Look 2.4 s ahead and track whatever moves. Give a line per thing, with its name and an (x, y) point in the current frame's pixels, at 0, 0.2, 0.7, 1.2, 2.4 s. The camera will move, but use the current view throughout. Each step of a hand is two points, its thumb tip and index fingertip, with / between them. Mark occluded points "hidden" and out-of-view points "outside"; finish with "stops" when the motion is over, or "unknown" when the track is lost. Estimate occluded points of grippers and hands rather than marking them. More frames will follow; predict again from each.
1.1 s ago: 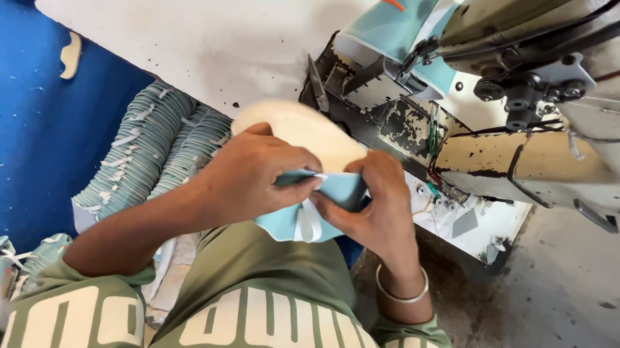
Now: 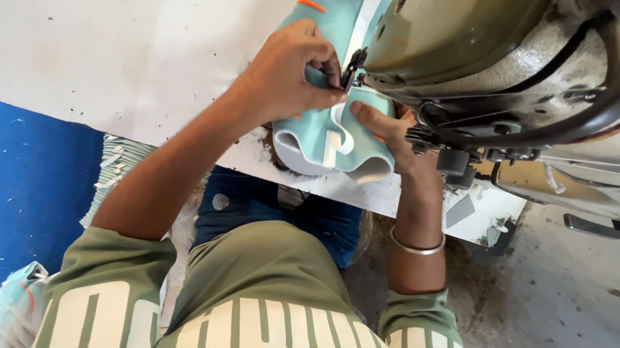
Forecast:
light blue shoe upper with white strip: (332, 130) (326, 127) (328, 122) (323, 117) (319, 118)
left hand: (338, 99)/(329, 83) (335, 97)/(327, 79) (324, 87)/(313, 63) (339, 168)/(337, 133) (307, 125)/(330, 99)
right hand: (356, 107)/(365, 89) (355, 104)/(362, 88) (380, 111)/(386, 99) (361, 166)/(385, 148) (298, 187)/(329, 150)

